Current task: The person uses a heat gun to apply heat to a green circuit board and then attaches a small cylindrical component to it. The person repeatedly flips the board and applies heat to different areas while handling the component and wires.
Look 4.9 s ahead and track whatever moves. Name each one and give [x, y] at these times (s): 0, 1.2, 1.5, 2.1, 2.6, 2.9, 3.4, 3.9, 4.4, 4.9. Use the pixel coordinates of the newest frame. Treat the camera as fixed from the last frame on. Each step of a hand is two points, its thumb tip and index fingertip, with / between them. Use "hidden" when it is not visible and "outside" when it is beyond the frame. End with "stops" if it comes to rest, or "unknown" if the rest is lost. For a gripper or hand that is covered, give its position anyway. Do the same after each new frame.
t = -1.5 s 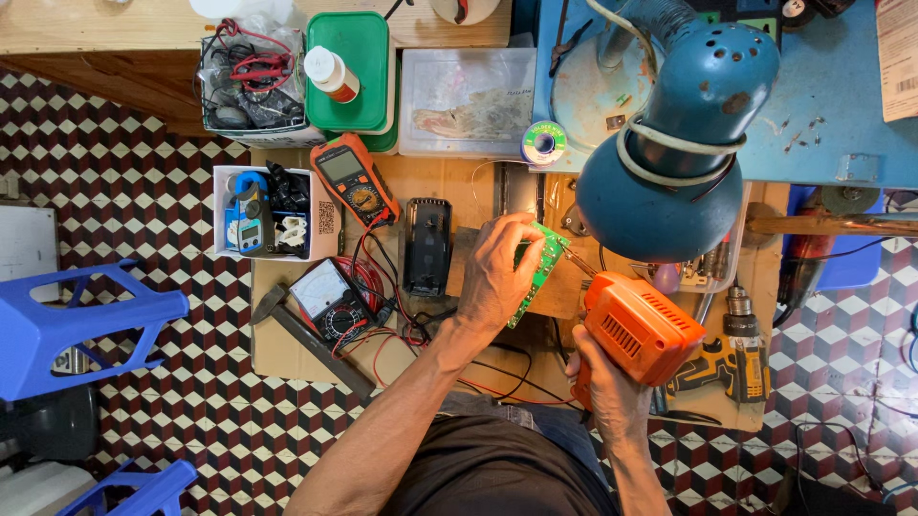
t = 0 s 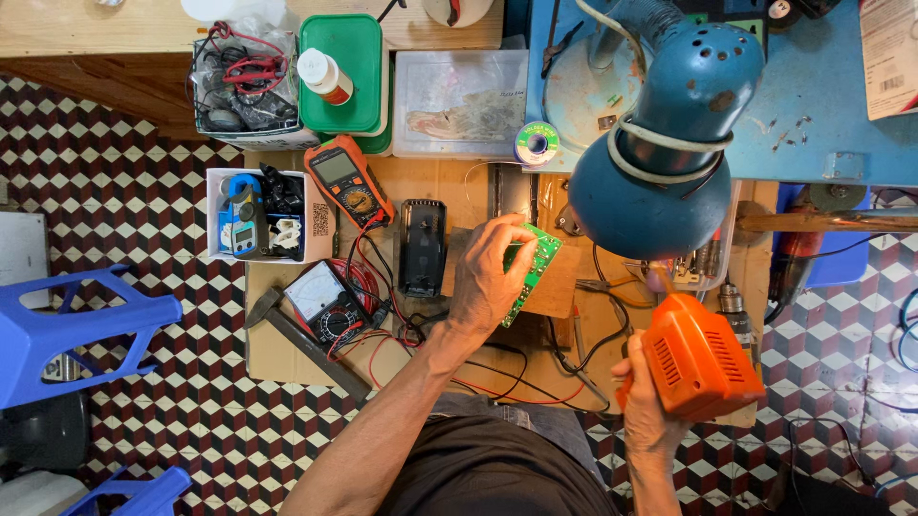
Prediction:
orange soldering gun: [694, 361] [750, 281] stops
green circuit board: [529, 268] [569, 263] [572, 262] [596, 258] [591, 258] [597, 260] [597, 261] [599, 263] [595, 263] [589, 267]
left hand: [532, 246]/[523, 239] [579, 304]/[550, 232] [565, 298]/[555, 227] [584, 302]/[579, 218] [579, 298]/[579, 216] [583, 296]/[589, 221] [571, 300]/[588, 235] [571, 297]/[591, 237] [571, 302]/[584, 235] [572, 308]/[574, 234]
right hand: [633, 345]/[651, 333] [632, 304]/[635, 289] [610, 268]/[611, 246] [642, 263]/[633, 244] [636, 261]/[629, 244] [639, 263]/[635, 245] [630, 264]/[628, 254] [633, 262]/[627, 256] [640, 266]/[625, 265] [629, 269]/[622, 256]

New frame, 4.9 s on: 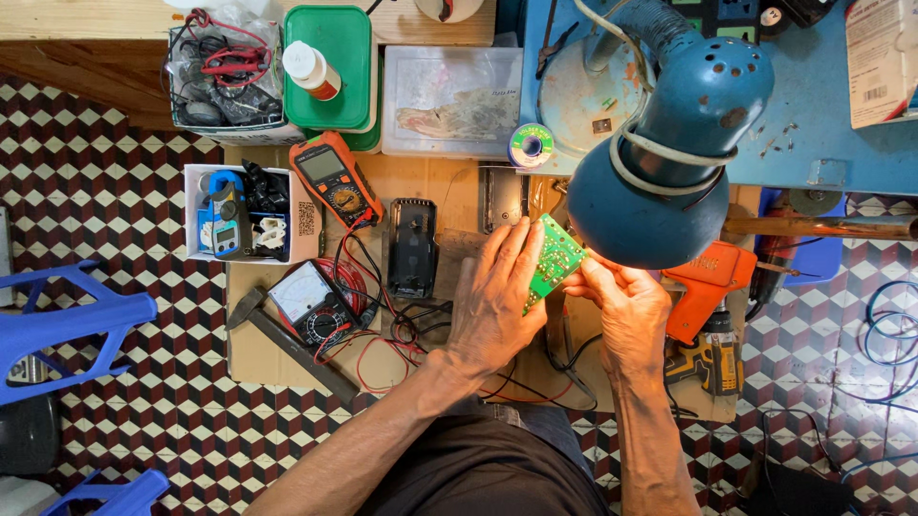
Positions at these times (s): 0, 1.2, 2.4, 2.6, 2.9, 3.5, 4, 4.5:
green circuit board: [552, 259] [531, 280] [541, 287] [546, 290] [550, 292] [551, 288] [548, 284] [541, 290]
left hand: [535, 301]/[535, 226] [518, 290]/[546, 244] [536, 284]/[553, 253] [539, 287]/[556, 260] [543, 289]/[560, 260] [545, 287]/[553, 257] [548, 285]/[553, 252] [541, 277]/[558, 262]
right hand: [591, 262]/[586, 249] [567, 267]/[563, 254] [568, 262]/[561, 261] [571, 264]/[566, 265] [570, 263]/[567, 268] [568, 261]/[565, 268] [572, 262]/[567, 260] [588, 259]/[580, 255]

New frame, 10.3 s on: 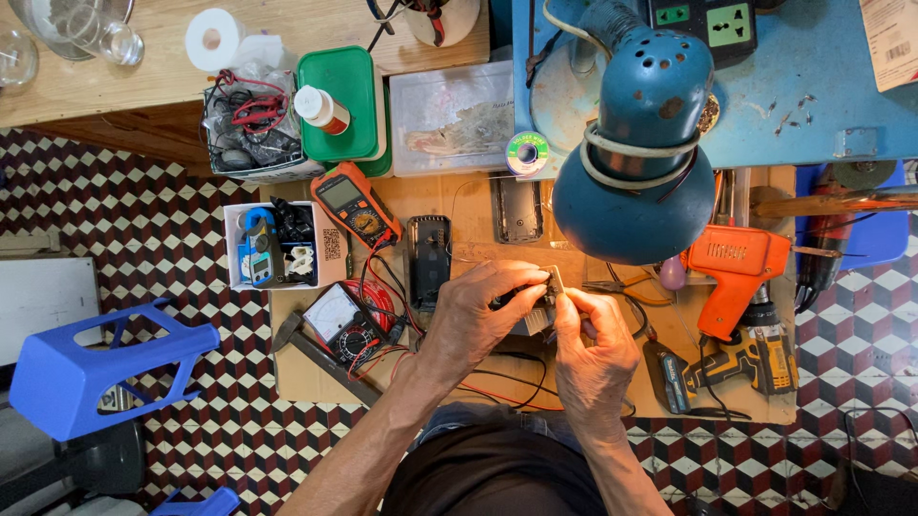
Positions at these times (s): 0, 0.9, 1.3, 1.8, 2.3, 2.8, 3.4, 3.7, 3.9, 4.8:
green circuit board: [544, 300] [547, 301] [549, 299] [548, 298] [548, 299] [550, 300] [563, 284] [568, 282] [571, 284] [575, 288]
left hand: [535, 296]/[539, 272] [544, 287]/[545, 271] [546, 284]/[546, 269] [547, 276]/[542, 271] [547, 278]/[542, 275] [546, 274]/[541, 273] [551, 271]/[555, 257] [561, 273]/[561, 247] [564, 272]/[567, 254] [572, 278]/[575, 260]
right hand: [562, 300]/[563, 293] [567, 303]/[568, 298] [569, 301]/[569, 298] [567, 300]/[569, 295] [566, 301]/[569, 296] [565, 299]/[568, 294] [589, 256]/[588, 242] [589, 255]/[589, 251] [590, 259]/[591, 249] [589, 274]/[595, 259]

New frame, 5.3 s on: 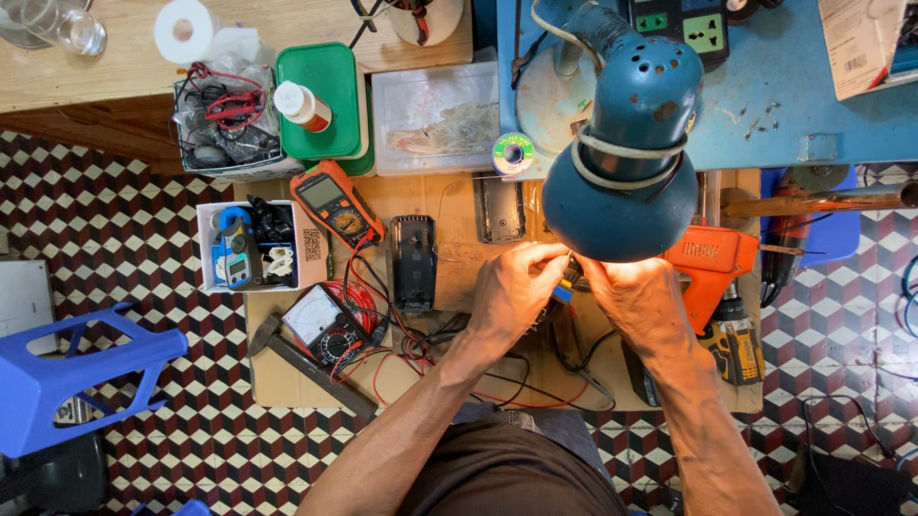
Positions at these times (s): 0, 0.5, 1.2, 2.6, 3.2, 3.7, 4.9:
green circuit board: [564, 282] [555, 287] [555, 283] [520, 302] [514, 304] [511, 308] [500, 304]
left hand: [564, 258]/[564, 246] [558, 256]/[558, 243] [560, 251]/[559, 240] [519, 281]/[522, 269] [515, 283]/[515, 272] [509, 280]/[511, 273] [487, 282]/[490, 273]
right hand: [582, 257]/[578, 246] [570, 247]/[573, 222] [590, 251]/[569, 232] [547, 267]/[539, 266] [537, 278]/[534, 277] [528, 279]/[541, 248] [504, 280]/[515, 257]

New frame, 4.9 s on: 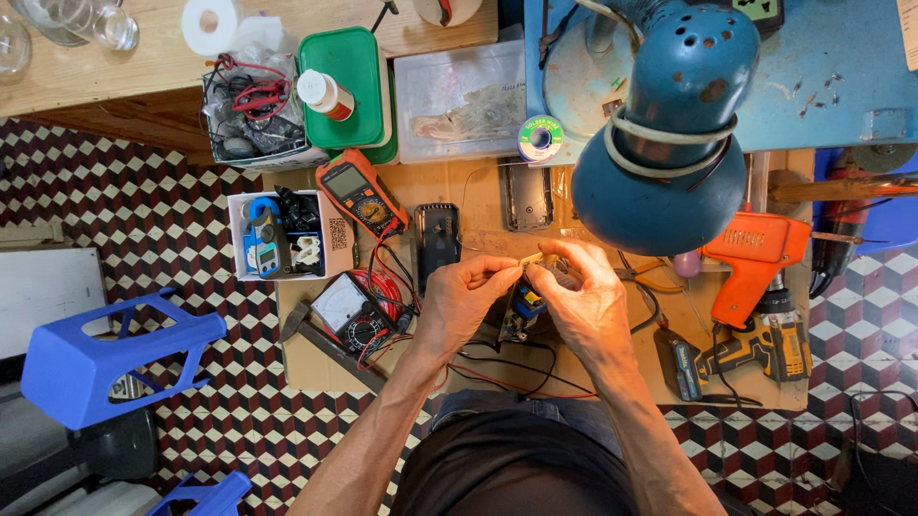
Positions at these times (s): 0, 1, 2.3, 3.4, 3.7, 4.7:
left hand: [513, 274]/[516, 264] [514, 272]/[514, 267] [512, 267]/[512, 258] [517, 255]/[520, 249] stops
right hand: [530, 272]/[542, 248] [529, 270]/[549, 248] [527, 269]/[553, 252] [557, 260]/[566, 246] [561, 263]/[571, 251] [561, 263]/[570, 253]

